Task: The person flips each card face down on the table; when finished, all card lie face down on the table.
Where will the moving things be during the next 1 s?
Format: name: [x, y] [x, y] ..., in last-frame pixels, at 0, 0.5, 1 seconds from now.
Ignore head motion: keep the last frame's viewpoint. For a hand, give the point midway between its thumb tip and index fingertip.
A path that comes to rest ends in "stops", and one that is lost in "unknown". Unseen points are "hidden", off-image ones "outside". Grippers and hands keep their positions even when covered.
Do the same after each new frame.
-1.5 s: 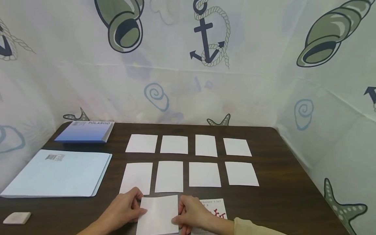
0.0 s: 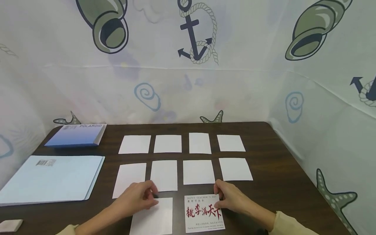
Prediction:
white greeting card with red Chinese calligraphy: [204, 213] [204, 211] [194, 203]
left hand: [153, 199] [185, 196] [189, 191]
right hand: [210, 199] [209, 197] [187, 206]

